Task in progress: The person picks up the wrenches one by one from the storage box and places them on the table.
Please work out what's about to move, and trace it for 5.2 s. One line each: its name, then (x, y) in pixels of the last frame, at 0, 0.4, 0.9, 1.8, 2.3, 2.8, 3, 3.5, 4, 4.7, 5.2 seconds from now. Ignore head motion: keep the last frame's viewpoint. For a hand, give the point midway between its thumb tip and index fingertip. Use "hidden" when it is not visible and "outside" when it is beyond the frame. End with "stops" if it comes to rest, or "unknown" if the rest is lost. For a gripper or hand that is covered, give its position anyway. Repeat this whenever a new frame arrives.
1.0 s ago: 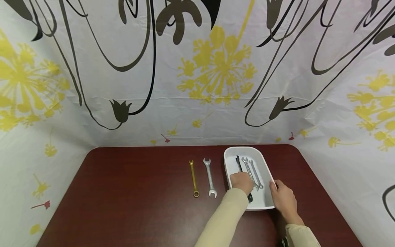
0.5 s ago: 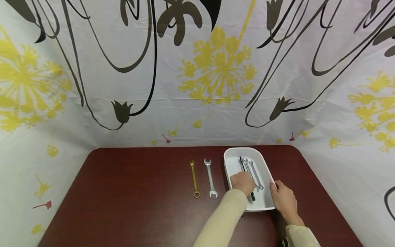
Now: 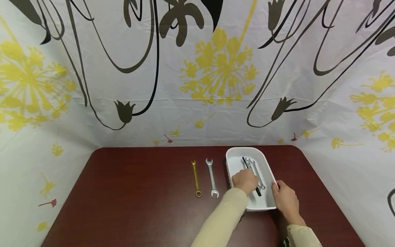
black combination wrench: (251, 176) (252, 176) (256, 174) (252, 168) (242, 162) (229, 161) (224, 160) (211, 161) (198, 163) (187, 168) (180, 170)
left hand: (258, 181) (258, 180) (258, 177) (253, 171) (247, 165) (233, 163) (228, 162) (215, 165) (202, 166) (192, 170) (185, 173)

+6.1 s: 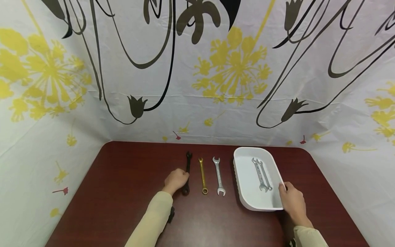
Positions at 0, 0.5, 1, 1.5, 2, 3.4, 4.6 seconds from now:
left hand: (190, 177) (190, 178) (190, 178) (190, 178) (191, 176) (224, 162) (263, 168)

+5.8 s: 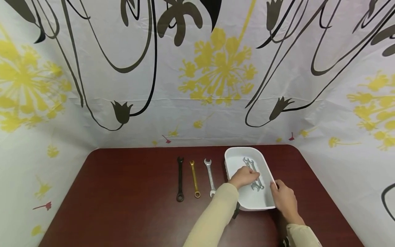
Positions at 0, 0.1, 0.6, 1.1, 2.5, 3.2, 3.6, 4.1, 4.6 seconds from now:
left hand: (262, 177) (261, 177) (259, 179) (257, 180) (255, 184) stops

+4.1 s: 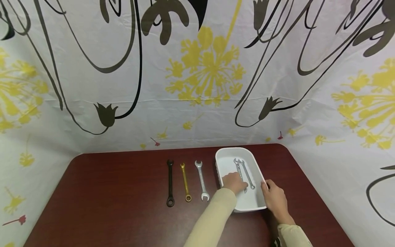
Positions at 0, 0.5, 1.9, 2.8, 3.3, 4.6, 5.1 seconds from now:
silver double open-ended wrench: (240, 176) (239, 176) (238, 177) (239, 175) (243, 172) (234, 158) (223, 155)
left hand: (247, 186) (245, 186) (244, 186) (245, 181) (247, 178) (240, 165) (228, 162)

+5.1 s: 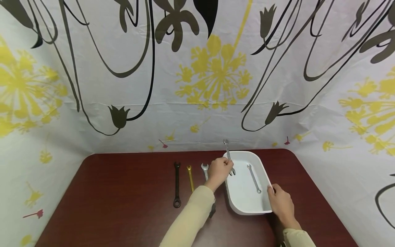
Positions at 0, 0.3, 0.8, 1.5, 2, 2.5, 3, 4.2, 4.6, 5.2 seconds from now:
silver double open-ended wrench: (229, 157) (220, 156) (207, 157) (190, 162) (178, 165) (172, 168) (170, 173) (170, 180) (172, 182) (171, 183)
left hand: (234, 165) (224, 163) (211, 164) (194, 168) (183, 172) (175, 175) (172, 180) (172, 185) (173, 188) (172, 189)

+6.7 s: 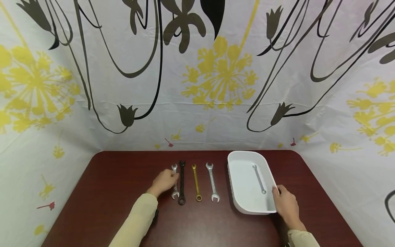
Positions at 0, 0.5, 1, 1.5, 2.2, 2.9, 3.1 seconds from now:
left hand: (180, 179) (194, 171) (212, 168) (225, 166) (245, 168) (262, 174) (268, 176)

